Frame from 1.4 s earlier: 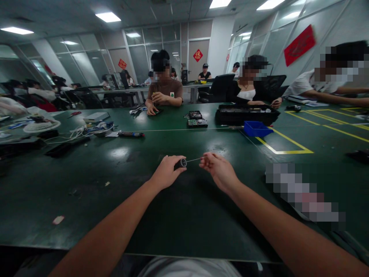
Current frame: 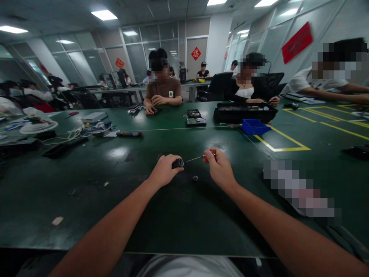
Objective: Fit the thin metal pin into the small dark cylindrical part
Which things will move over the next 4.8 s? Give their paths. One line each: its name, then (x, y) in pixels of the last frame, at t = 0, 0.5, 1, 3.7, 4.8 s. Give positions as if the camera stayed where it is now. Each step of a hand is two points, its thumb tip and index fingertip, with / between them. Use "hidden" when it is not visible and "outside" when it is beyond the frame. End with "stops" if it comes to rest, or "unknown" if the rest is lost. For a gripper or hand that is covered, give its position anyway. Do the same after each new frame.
small dark cylindrical part: (178, 163) (184, 167) hidden hidden (63, 174)
thin metal pin with red handle: (197, 158) (198, 156) (194, 160) (191, 165) (191, 167)
left hand: (182, 168)/(182, 161) (193, 172)/(190, 167) (197, 182)/(198, 177) unknown
right hand: (207, 150)/(204, 154) (209, 149)/(206, 152) (204, 152)/(202, 155) (200, 155)/(198, 160) (199, 156)/(197, 161)

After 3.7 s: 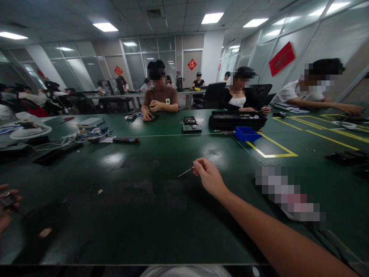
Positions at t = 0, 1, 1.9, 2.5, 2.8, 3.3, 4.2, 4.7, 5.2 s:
small dark cylindrical part: hidden (56, 181) (176, 164) stops
thin metal pin with red handle: (187, 172) (186, 173) (188, 177) stops

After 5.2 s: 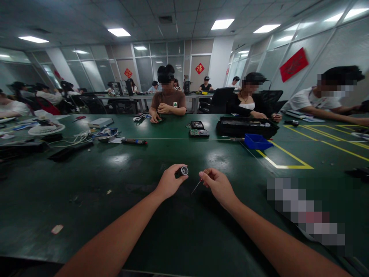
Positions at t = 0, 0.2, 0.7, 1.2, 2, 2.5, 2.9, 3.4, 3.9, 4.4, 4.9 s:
thin metal pin with red handle: (197, 185) (198, 186) (197, 171) (198, 171) (199, 175) (199, 175) (200, 175) (199, 172) (197, 176) (197, 176) (197, 173)
left hand: (186, 176)/(187, 167) (185, 176)/(187, 166) (186, 178)/(188, 168) (186, 179)/(189, 168) (187, 180)/(190, 172) (187, 181)/(190, 172) (189, 182)/(193, 173) (189, 182)/(191, 172) (187, 182)/(190, 173) (186, 182)/(189, 173) (186, 180)/(189, 170)
right hand: (199, 172)/(201, 178) (202, 170)/(204, 176) (208, 166)/(206, 167) (207, 166)/(206, 168) (207, 168)/(203, 174) (207, 169)/(205, 170) (211, 163)/(209, 169) (210, 165)/(207, 168) (203, 170)/(208, 177) (204, 170)/(201, 172) (205, 168)/(206, 170)

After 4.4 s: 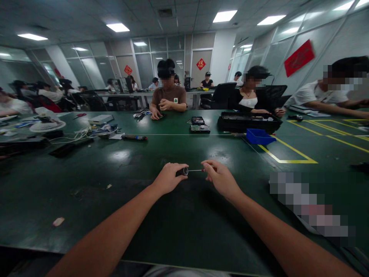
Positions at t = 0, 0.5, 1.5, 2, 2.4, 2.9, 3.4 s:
small dark cylindrical part: (183, 172) (183, 168) (187, 171) (184, 169) (181, 168) (126, 155) (62, 174)
thin metal pin with red handle: (197, 170) (197, 167) (205, 157) (202, 160) (202, 161) (202, 162) (199, 163)
left hand: (186, 176)/(189, 167) (186, 174)/(189, 164) (189, 176)/(193, 168) (205, 195)/(203, 189) (188, 168)/(188, 168) (126, 148)/(127, 148) (65, 167)/(64, 166)
right hand: (204, 163)/(201, 167) (205, 162)/(206, 164) (212, 158)/(211, 156) (209, 159)/(208, 159) (209, 159)/(208, 159) stops

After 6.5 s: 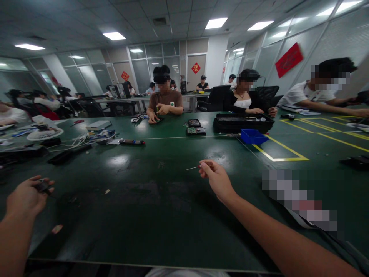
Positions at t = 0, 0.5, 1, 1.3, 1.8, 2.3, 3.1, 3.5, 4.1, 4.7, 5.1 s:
small dark cylindrical part: (42, 187) (108, 177) (168, 168) (176, 173) (179, 172) (179, 173) (175, 171) (179, 175) stops
thin metal pin with red handle: (194, 168) (192, 169) (193, 183) (196, 183) (192, 168) (193, 170) (188, 171) (192, 173) (192, 173) (192, 169) (194, 169)
right hand: (201, 162)/(199, 164) (201, 162)/(199, 165) (197, 165)/(200, 175) (200, 164)/(198, 171) (202, 162)/(199, 163) (200, 162)/(201, 173) (194, 173)/(191, 170) (199, 165)/(194, 168) (199, 168)/(195, 168) (200, 164)/(199, 165) (205, 159)/(204, 164)

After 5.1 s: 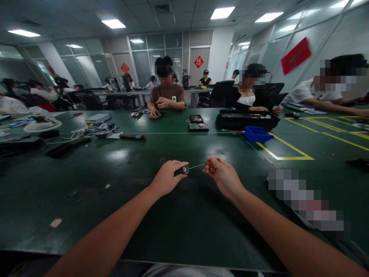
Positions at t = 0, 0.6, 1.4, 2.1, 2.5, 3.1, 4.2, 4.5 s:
right hand: (210, 156)/(208, 161) (203, 163)/(202, 164) (203, 164)/(201, 165) (205, 161)/(203, 163) (204, 162)/(202, 164) (206, 161)/(203, 163) (210, 156)/(209, 161) (208, 158)/(207, 161)

